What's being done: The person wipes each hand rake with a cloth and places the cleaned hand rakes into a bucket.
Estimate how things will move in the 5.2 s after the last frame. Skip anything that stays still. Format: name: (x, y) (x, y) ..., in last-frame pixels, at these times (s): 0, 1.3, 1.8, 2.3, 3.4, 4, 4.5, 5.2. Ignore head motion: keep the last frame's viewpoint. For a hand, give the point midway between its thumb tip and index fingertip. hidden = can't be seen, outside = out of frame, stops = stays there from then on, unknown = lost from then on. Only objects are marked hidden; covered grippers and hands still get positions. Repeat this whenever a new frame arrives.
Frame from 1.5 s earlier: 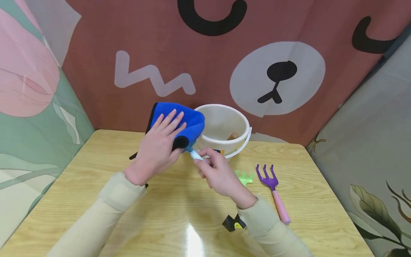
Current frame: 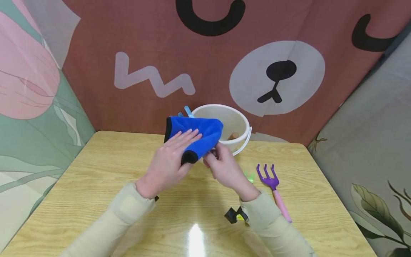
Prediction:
blue cloth with black trim: (195, 136) (177, 133) (175, 130) (149, 114) (134, 116) (150, 132) (169, 141) (180, 148)
light blue hand rake: (203, 145) (191, 152) (193, 152) (194, 151) (193, 148) (192, 148) (190, 149) (195, 147)
left hand: (198, 146) (179, 129) (169, 118) (140, 111) (120, 110) (137, 123) (154, 127) (170, 140)
right hand: (204, 153) (195, 161) (198, 161) (198, 160) (197, 159) (195, 159) stops

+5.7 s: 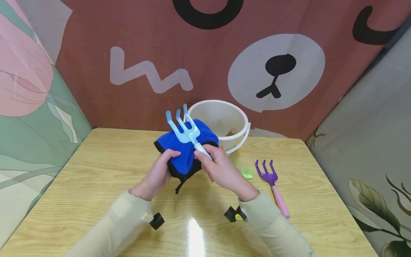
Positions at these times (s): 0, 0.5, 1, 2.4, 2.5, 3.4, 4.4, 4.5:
blue cloth with black trim: (186, 147) (182, 145) (175, 139) (155, 112) (155, 111) (163, 118) (182, 137) (185, 137)
light blue hand rake: (195, 143) (194, 143) (191, 144) (188, 151) (188, 150) (189, 147) (193, 142) (194, 142)
left hand: (180, 146) (174, 138) (166, 131) (144, 109) (145, 109) (153, 117) (175, 134) (178, 136)
right hand: (196, 156) (195, 156) (193, 160) (192, 168) (192, 167) (192, 165) (195, 160) (195, 159)

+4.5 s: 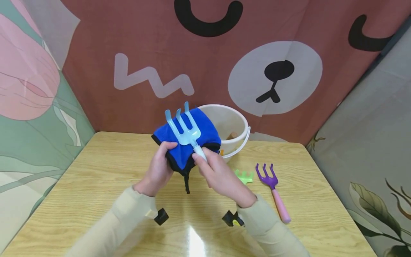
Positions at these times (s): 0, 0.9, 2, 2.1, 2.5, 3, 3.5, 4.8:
blue cloth with black trim: (186, 140) (185, 141) (170, 124) (169, 125) (167, 125) (165, 123) (156, 121) (158, 132)
light blue hand rake: (195, 144) (194, 145) (192, 152) (192, 154) (193, 155) (200, 149) (225, 124) (232, 120)
left hand: (180, 138) (177, 138) (165, 128) (162, 128) (161, 126) (160, 125) (145, 120) (143, 126)
right hand: (196, 161) (197, 162) (197, 170) (197, 171) (199, 172) (206, 158) (229, 136) (240, 114)

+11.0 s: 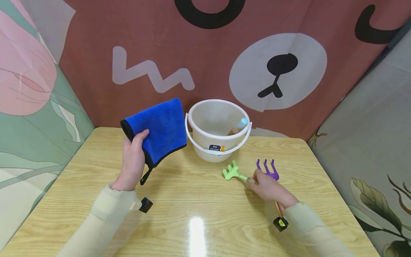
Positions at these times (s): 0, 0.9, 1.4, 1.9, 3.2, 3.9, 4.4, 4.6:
blue cloth with black trim: (157, 131) (156, 130) (157, 129) (159, 128) (197, 125) (189, 131) stops
green hand rake with wooden handle: (248, 181) (243, 178) (239, 178) (237, 170) (217, 148) (213, 150) (214, 145) (215, 143)
left hand: (146, 124) (146, 123) (147, 123) (150, 124) (197, 131) (203, 144) (203, 148) (203, 148)
right hand: (252, 184) (245, 184) (241, 182) (239, 175) (220, 154) (213, 153) (215, 147) (216, 145)

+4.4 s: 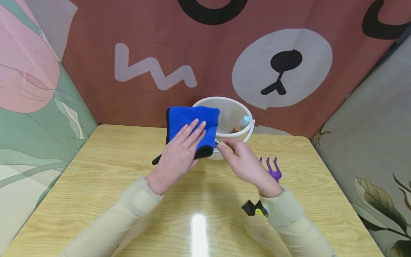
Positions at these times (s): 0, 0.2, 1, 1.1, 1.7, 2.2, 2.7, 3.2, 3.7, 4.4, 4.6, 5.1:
blue cloth with black trim: (192, 131) (192, 131) (192, 130) (191, 129) (191, 127) (190, 123) (188, 120) (189, 124) (190, 127) (190, 125) (189, 125) (187, 125)
green hand rake with wooden handle: (217, 143) (217, 141) (218, 142) (216, 143) (214, 148) (213, 147) (211, 145) (213, 143) (223, 137) (218, 142) (217, 143) (211, 150)
left hand: (206, 145) (206, 146) (205, 143) (205, 141) (207, 136) (207, 133) (205, 133) (201, 137) (201, 141) (203, 137) unknown
right hand: (218, 144) (219, 143) (218, 144) (217, 146) (215, 152) (212, 150) (212, 146) (215, 145) (222, 141) (217, 143) (217, 144) (210, 153)

